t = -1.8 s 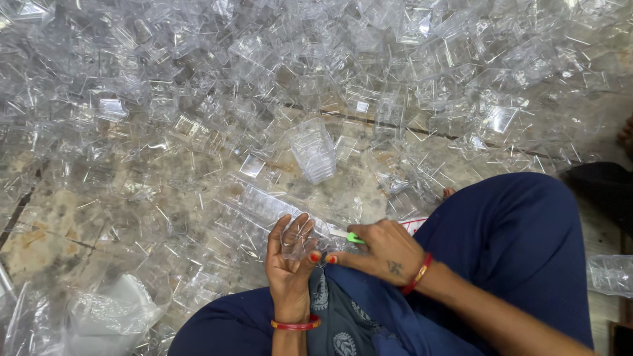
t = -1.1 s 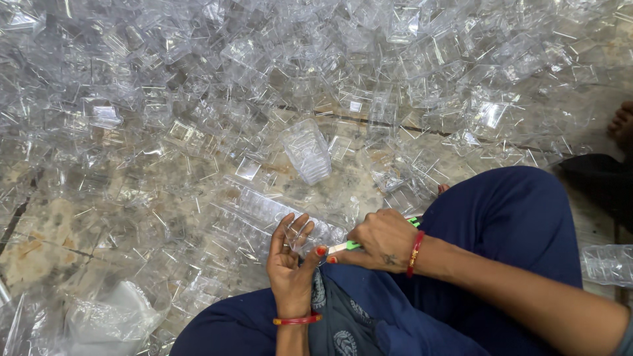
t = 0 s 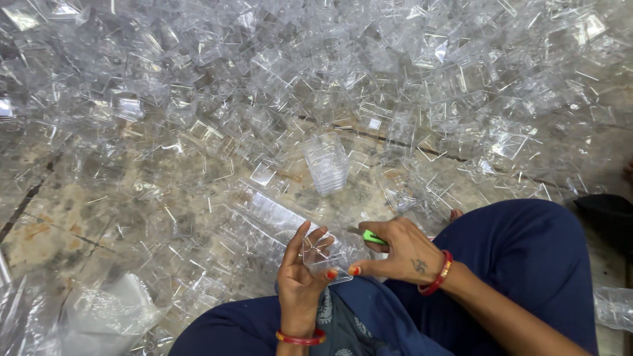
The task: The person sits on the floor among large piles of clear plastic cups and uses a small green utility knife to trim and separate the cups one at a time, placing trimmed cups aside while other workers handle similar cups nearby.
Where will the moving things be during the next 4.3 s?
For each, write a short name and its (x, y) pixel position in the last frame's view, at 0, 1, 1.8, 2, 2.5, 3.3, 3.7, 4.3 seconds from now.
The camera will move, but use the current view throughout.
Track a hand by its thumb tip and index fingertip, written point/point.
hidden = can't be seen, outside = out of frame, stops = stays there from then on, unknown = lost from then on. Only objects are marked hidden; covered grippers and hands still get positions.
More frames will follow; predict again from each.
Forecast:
green utility knife: (373, 238) (377, 248) (369, 242) (368, 247) (367, 239) (370, 236) (370, 238) (364, 252)
left hand: (341, 272)/(309, 223) (349, 273)/(308, 225) (359, 282)/(315, 227) (356, 277)/(312, 227) (348, 274)/(308, 227) (336, 268)/(313, 237) (341, 267)/(309, 228) (295, 253)/(302, 226)
right hand: (357, 272)/(365, 237) (360, 264)/(371, 250) (360, 275)/(360, 232) (359, 268)/(358, 238) (357, 272)/(372, 244) (358, 273)/(358, 226) (355, 272)/(368, 241) (350, 285)/(372, 260)

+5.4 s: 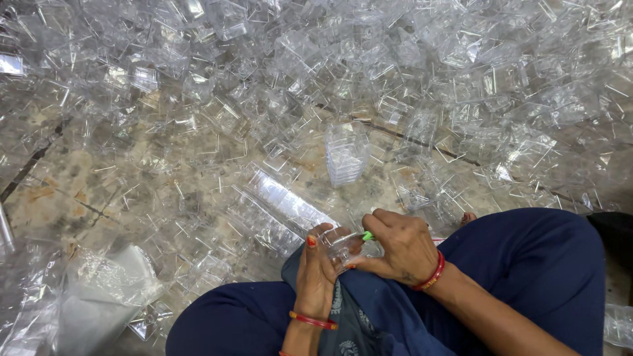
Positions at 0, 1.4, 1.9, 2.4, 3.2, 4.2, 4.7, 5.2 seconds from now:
green utility knife: (368, 236) (381, 251) (379, 255) (377, 252) (380, 256) (382, 261) (374, 270) (366, 279)
clear square plastic cup: (341, 248) (337, 252) (329, 255) (330, 252) (329, 252) (341, 266) (335, 262) (326, 258)
left hand: (306, 237)/(330, 226) (326, 239)/(311, 229) (322, 235)/(308, 230) (323, 233)/(306, 230) (324, 239)/(311, 232) (333, 252)/(324, 232) (321, 254)/(308, 233) (323, 250)/(300, 233)
right hand: (348, 266)/(370, 241) (355, 274)/(355, 242) (349, 267)/(349, 250) (344, 269)/(351, 240) (346, 274)/(350, 264) (355, 277)/(350, 276) (366, 256)/(360, 271) (345, 275)/(368, 293)

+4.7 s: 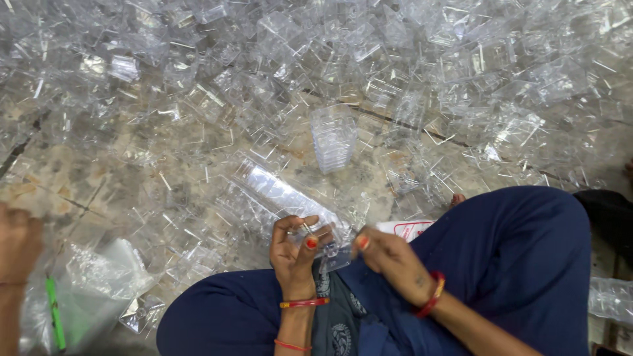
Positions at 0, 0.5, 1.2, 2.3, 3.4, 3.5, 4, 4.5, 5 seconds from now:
green utility knife: (367, 255) (360, 264) (349, 239) (375, 238) (367, 233) (381, 206) (364, 229) (369, 223) (345, 225)
clear square plastic cup: (327, 248) (319, 245) (317, 242) (318, 243) (323, 249) (322, 247) (324, 226) (322, 227) (311, 229)
left hand: (314, 240)/(301, 221) (315, 237)/(293, 221) (287, 228)/(305, 221) (289, 229)/(310, 221) (296, 221)/(326, 229) (293, 220)/(315, 221) (318, 215)/(316, 209) (323, 235)/(301, 210) (326, 235)/(287, 212)
right hand: (358, 241)/(353, 256) (339, 260)/(362, 278) (361, 248)/(350, 231) (357, 250)/(361, 234) (349, 249)/(349, 236) (357, 215)/(361, 192) (351, 233)/(346, 230) (375, 199)/(352, 211) (348, 233)/(341, 224)

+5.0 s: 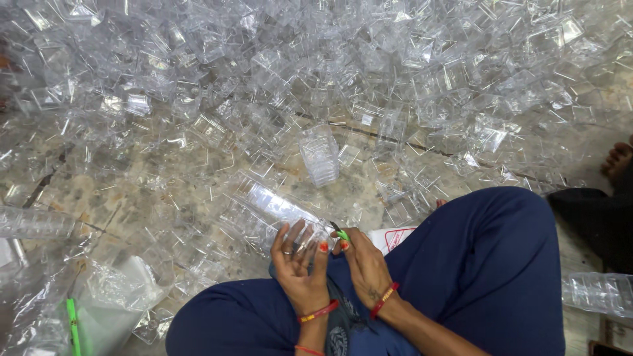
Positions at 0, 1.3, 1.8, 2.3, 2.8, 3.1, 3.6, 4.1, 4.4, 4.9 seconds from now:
green utility knife: (342, 235) (340, 241) (365, 251) (348, 272) (349, 284) (351, 275) (355, 263) (344, 260) (354, 267) (365, 255)
clear square plastic cup: (310, 240) (310, 250) (312, 249) (310, 257) (313, 257) (312, 252) (300, 261) (299, 259) (304, 260) (318, 256)
left hand: (324, 245)/(286, 226) (327, 259)/(285, 243) (315, 258)/(274, 238) (305, 258)/(292, 234) (302, 258)/(294, 233) (319, 260)/(281, 238) (326, 257)/(277, 249) (323, 259)/(274, 249) (327, 262)/(280, 251) (327, 263)/(281, 244)
right hand: (345, 242)/(338, 235) (343, 243)/(340, 244) (347, 252)/(347, 233) (321, 286)/(326, 243) (321, 282)/(337, 259) (330, 276)/(330, 239) (331, 260)/(327, 248) (329, 265)/(321, 241) (332, 274)/(325, 242) (337, 259)/(342, 233)

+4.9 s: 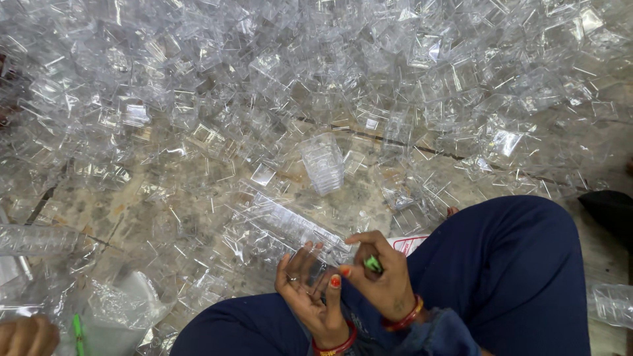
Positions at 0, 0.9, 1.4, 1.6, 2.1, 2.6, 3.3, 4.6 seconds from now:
green utility knife: (373, 264) (363, 256) (361, 254) (354, 255) (351, 258) (348, 249) (357, 231) (394, 194)
clear square plastic cup: (324, 266) (318, 260) (323, 257) (280, 247) (327, 144) hidden hidden hidden
left hand: (334, 274)/(286, 254) (312, 270)/(282, 244) (158, 188)/(135, 171) (175, 204)/(136, 191) (334, 177)/(326, 125) (241, 288)/(219, 265) (214, 314)/(204, 292) (272, 220)/(265, 207)
right hand: (344, 268)/(349, 242) (338, 268)/(340, 248) (343, 255)/(348, 244) (346, 260)/(345, 237) (342, 262)/(335, 255) (343, 257)/(334, 244) (356, 242)/(354, 227) (381, 176)/(376, 178)

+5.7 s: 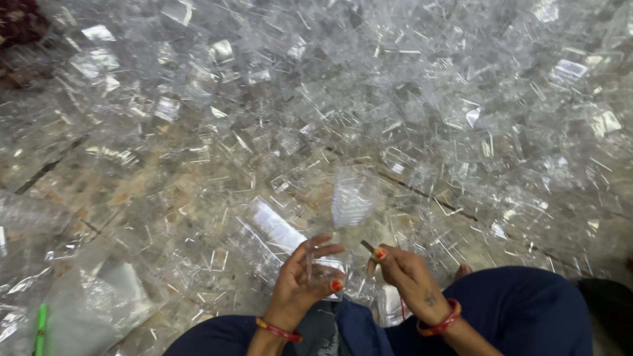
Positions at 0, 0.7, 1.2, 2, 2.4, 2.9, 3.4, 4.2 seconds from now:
green utility knife: (376, 253) (379, 285) (380, 270) (397, 264) (396, 261) (396, 263) (402, 262) (406, 253)
clear square plastic cup: (327, 265) (331, 278) (330, 270) (360, 291) (361, 279) (351, 276) (357, 274) (358, 265)
left hand: (339, 284)/(329, 239) (350, 299)/(337, 244) (306, 246)/(333, 232) (336, 276)/(340, 260) (340, 276)/(342, 275) (322, 259)/(327, 252) (356, 286)/(348, 269) (354, 276)/(339, 246)
right hand: (383, 250)/(369, 269) (362, 292)/(383, 293) (356, 283)/(355, 250) (389, 260)/(390, 275) (382, 255)/(377, 267) (380, 257)/(374, 269) (381, 255)/(376, 263) (386, 247)/(378, 255)

